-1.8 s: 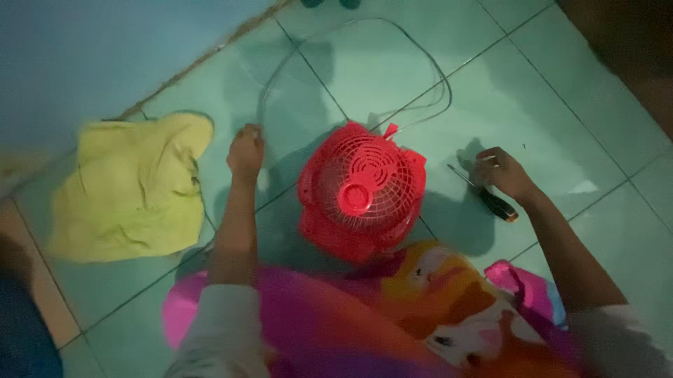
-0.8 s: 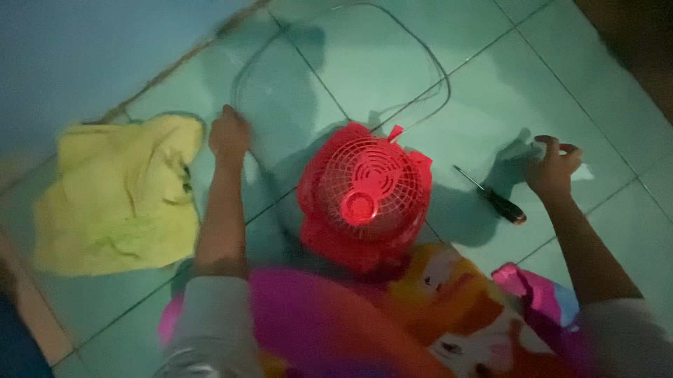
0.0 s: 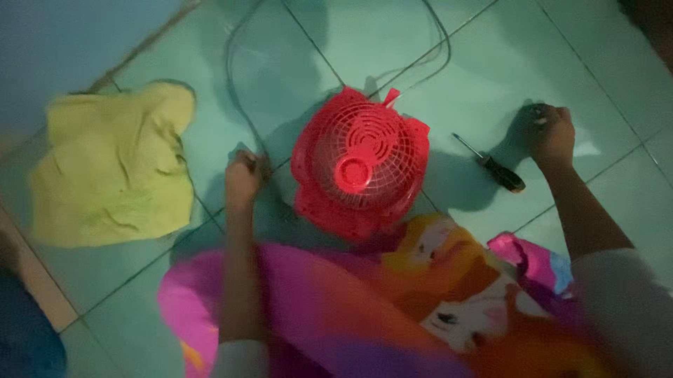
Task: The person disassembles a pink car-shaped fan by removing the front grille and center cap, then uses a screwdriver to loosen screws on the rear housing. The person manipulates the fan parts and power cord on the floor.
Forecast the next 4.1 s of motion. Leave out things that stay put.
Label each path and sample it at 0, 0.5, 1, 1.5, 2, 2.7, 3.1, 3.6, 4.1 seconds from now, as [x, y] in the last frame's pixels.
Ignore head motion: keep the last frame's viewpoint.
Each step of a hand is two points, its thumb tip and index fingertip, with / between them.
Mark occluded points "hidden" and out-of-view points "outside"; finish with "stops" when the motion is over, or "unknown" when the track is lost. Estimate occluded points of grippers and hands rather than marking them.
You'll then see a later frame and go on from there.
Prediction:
black and orange screwdriver: [490, 165] [490, 165] [490, 165] [490, 165] [490, 165] [490, 165] [490, 165] [476, 162] [469, 164]
gray power cord: [237, 29] [223, 39] [218, 27] [213, 38] stops
small metal screw: hidden hidden hidden hidden [427, 150] [409, 170] [413, 170] [402, 172] hidden
left hand: [261, 155]/[255, 163] [253, 152]/[250, 144] [236, 129]/[223, 131] [285, 131]/[281, 126] [387, 170]/[375, 158] [401, 183]/[395, 172] [396, 183]/[396, 173] [394, 179]/[397, 172] [369, 174]/[375, 167]
right hand: [538, 123]/[541, 109] [537, 126]/[548, 105] [539, 120]/[541, 111] [516, 119]/[521, 121] [438, 150]/[433, 150] [412, 171]/[410, 174] [412, 174]/[419, 178] [468, 173]/[494, 144] [486, 175]/[480, 161]

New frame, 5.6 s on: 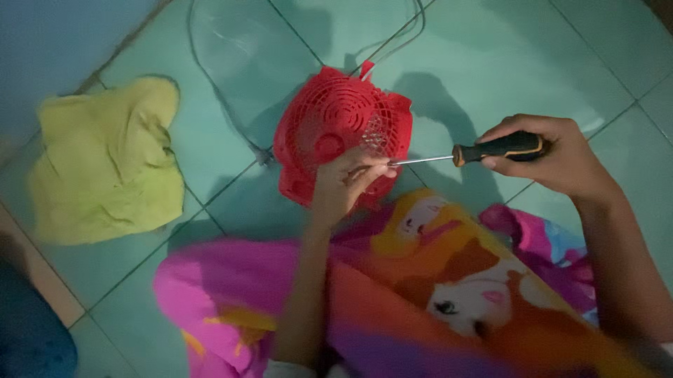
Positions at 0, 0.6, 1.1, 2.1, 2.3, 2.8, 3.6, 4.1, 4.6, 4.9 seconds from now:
pink plastic fan: [342, 140] [342, 140] [342, 140] [346, 128] [350, 117] stops
black and orange screwdriver: [468, 154] [452, 161] [448, 162] [498, 132] [492, 134] [483, 137] [473, 143] [469, 144] [472, 132] [448, 121]
small metal screw: [391, 165] [376, 172] [371, 174] [420, 140] [409, 149] [394, 162] [379, 158] [379, 162] [410, 162] [405, 155]
left hand: [380, 168]/[386, 160] [367, 174]/[369, 166] [364, 175]/[366, 166] [380, 166]/[358, 117] [390, 155]/[355, 100] [396, 169]/[393, 151] [377, 166]/[373, 156] [389, 176]/[383, 150] [369, 150]/[357, 145] [365, 92]/[350, 58]
right hand: [486, 166]/[485, 144] [466, 167]/[459, 153] [461, 168]/[456, 156] [545, 106]/[517, 124] [543, 105]/[508, 123] [530, 111]/[497, 124] [512, 128]/[486, 127] [515, 128]/[487, 126] [483, 102]/[484, 113] [446, 100]/[459, 108]

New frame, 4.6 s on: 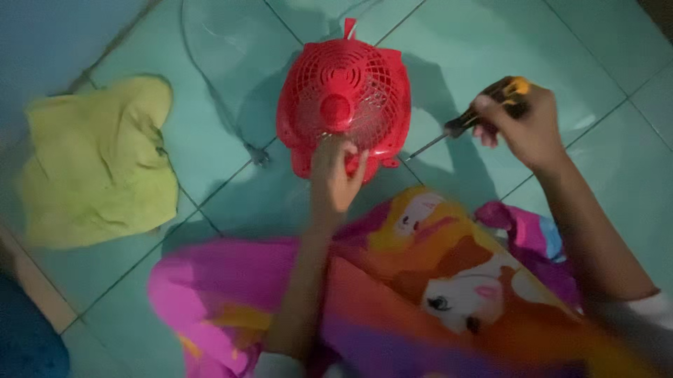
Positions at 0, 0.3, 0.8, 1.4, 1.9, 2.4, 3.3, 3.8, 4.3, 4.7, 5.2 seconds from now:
pink plastic fan: [344, 110] [344, 110] [345, 103] [344, 105] [344, 109] [341, 114] [341, 115] [335, 118] [335, 124] stops
black and orange screwdriver: [466, 121] [441, 112] [433, 113] [422, 124] [423, 154] [417, 159] [420, 158] [420, 160] [431, 148] [440, 154] [439, 144]
left hand: [365, 148]/[353, 143] [361, 89]/[345, 55] [364, 77]/[344, 53] [364, 76]/[345, 51] [382, 106]/[369, 76] [383, 118]/[379, 69] [393, 147]/[388, 77] [395, 134]/[382, 72] [398, 126]/[369, 71] [395, 128]/[365, 73] [395, 126]/[362, 71]
right hand: [479, 96]/[480, 108] [442, 95]/[455, 104] [429, 104]/[441, 107] [411, 124]/[428, 114] [407, 162]/[411, 138] [417, 176]/[417, 144] [425, 169]/[427, 149] [411, 155]/[447, 167] [428, 158]/[436, 133] [439, 169]/[466, 150] [436, 155]/[450, 142]

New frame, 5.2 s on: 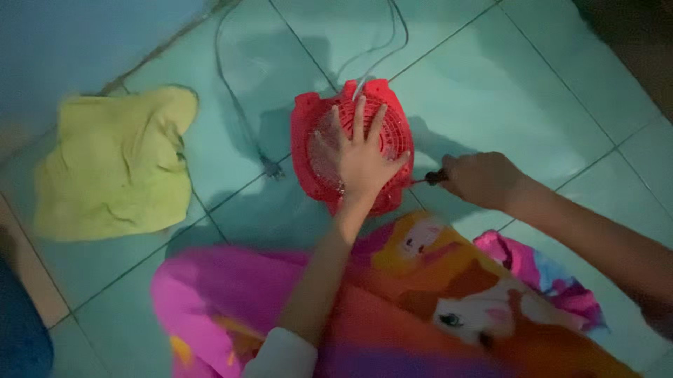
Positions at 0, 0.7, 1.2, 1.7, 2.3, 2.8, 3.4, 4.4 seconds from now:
right hand: [443, 185]/[456, 174] [440, 190]/[448, 175] [444, 175]/[455, 176] [442, 179]/[442, 157] [454, 168]/[455, 154] [447, 196]/[451, 169] [443, 166]/[470, 159] [447, 182]/[455, 166]

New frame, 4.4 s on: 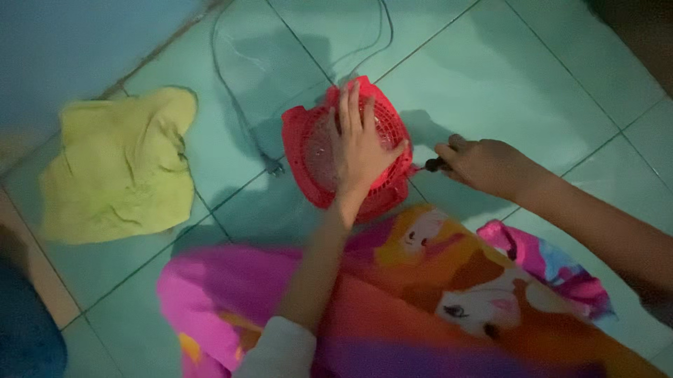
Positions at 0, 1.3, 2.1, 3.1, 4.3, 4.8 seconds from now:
left hand: [404, 143]/[369, 97] [402, 145]/[372, 88] [404, 146]/[372, 97] [402, 143]/[375, 106] [402, 145]/[375, 107] [404, 145]/[383, 91]
right hand: [443, 175]/[451, 159] [462, 176]/[456, 160] [458, 161]/[450, 147] [460, 184]/[462, 165] [448, 165]/[438, 157] [454, 187]/[453, 149]

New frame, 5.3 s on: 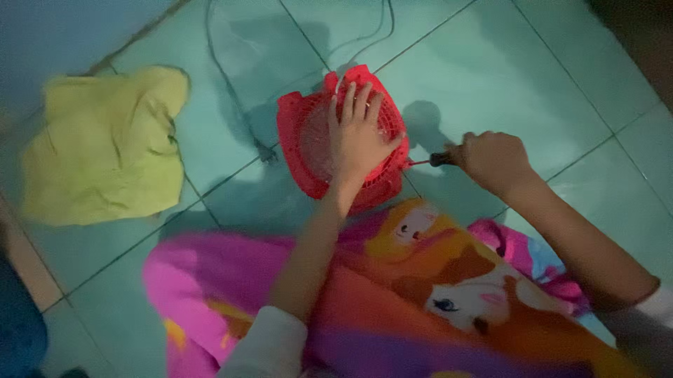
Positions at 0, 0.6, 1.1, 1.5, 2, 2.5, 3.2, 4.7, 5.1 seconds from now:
black and orange screwdriver: [448, 159] [445, 160] [445, 157] [443, 159] [452, 155] [460, 168] [453, 160] [443, 150] [439, 153]
left hand: [401, 136]/[377, 95] [402, 133]/[377, 92] [403, 132]/[381, 81] [400, 135]/[376, 95] [401, 135]/[377, 95] [399, 132]/[378, 93] [395, 132]/[374, 90] stops
right hand: [445, 150]/[472, 154] [434, 158]/[470, 164] [456, 170]/[457, 150] [435, 167]/[457, 161] [468, 165]/[467, 138] [468, 181]/[490, 171] [458, 172]/[464, 158] [444, 166]/[455, 138] [437, 154]/[454, 154]

